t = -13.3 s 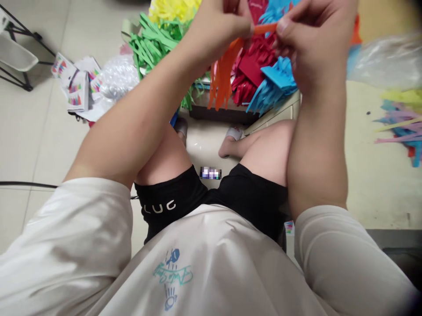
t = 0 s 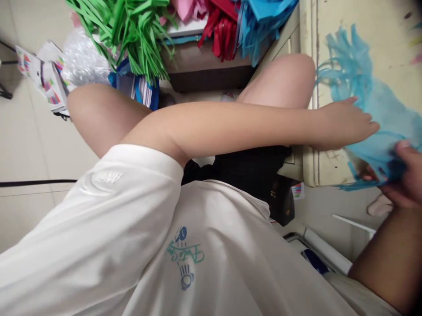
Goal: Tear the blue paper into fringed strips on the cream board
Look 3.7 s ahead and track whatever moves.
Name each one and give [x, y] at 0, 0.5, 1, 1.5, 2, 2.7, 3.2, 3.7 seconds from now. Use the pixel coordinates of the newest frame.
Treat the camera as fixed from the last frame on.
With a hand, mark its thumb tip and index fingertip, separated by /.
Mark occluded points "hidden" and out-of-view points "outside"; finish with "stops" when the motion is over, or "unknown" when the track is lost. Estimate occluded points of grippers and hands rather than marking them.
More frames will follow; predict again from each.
light blue fringed paper sheet: [381, 118] [368, 129] [367, 123] [369, 124] [348, 132] [350, 140] [343, 140] [344, 140]
left hand: [332, 127]/[360, 130] [360, 119]/[350, 134] [278, 138]/[312, 140] [283, 133]/[318, 133] [338, 125]/[326, 123] [343, 134]/[322, 133] [342, 122]/[324, 121] [338, 122]/[323, 116]

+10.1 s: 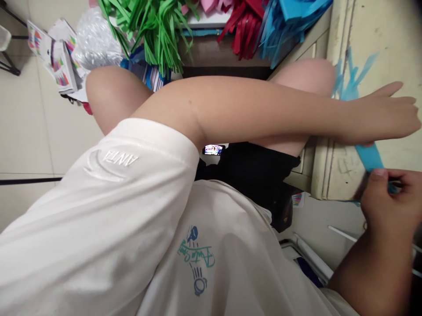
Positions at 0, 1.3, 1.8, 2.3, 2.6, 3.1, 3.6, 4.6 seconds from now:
light blue fringed paper sheet: [367, 149] [369, 152] [369, 152] [374, 150] [357, 153] [352, 152] [351, 151] [367, 145]
left hand: [361, 129]/[398, 132] [365, 130]/[384, 130] [354, 124]/[374, 129] [364, 124]/[359, 130] [359, 136]/[344, 134] [353, 134]/[336, 131] [352, 133]/[334, 130] [381, 144]/[365, 149]
right hand: [368, 178]/[380, 180] [374, 173]/[388, 178] [374, 176]/[386, 179] [375, 167]/[386, 180] [370, 166]/[364, 174] [371, 164]/[360, 174] [372, 164]/[362, 175] [363, 162]/[362, 146]

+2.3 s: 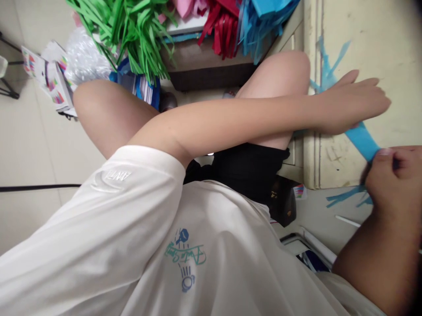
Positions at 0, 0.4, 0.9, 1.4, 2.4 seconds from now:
light blue fringed paper sheet: [359, 136] [343, 141] [338, 140] [338, 139] [351, 132]
left hand: [344, 112]/[341, 119] [341, 125]/[328, 124] [336, 123]/[320, 122] [334, 123]/[318, 121] [361, 130]/[349, 137]
right hand: [365, 153]/[377, 164] [358, 152]/[355, 161] [358, 150]/[350, 161] [359, 150]/[352, 162] [348, 149]/[348, 134]

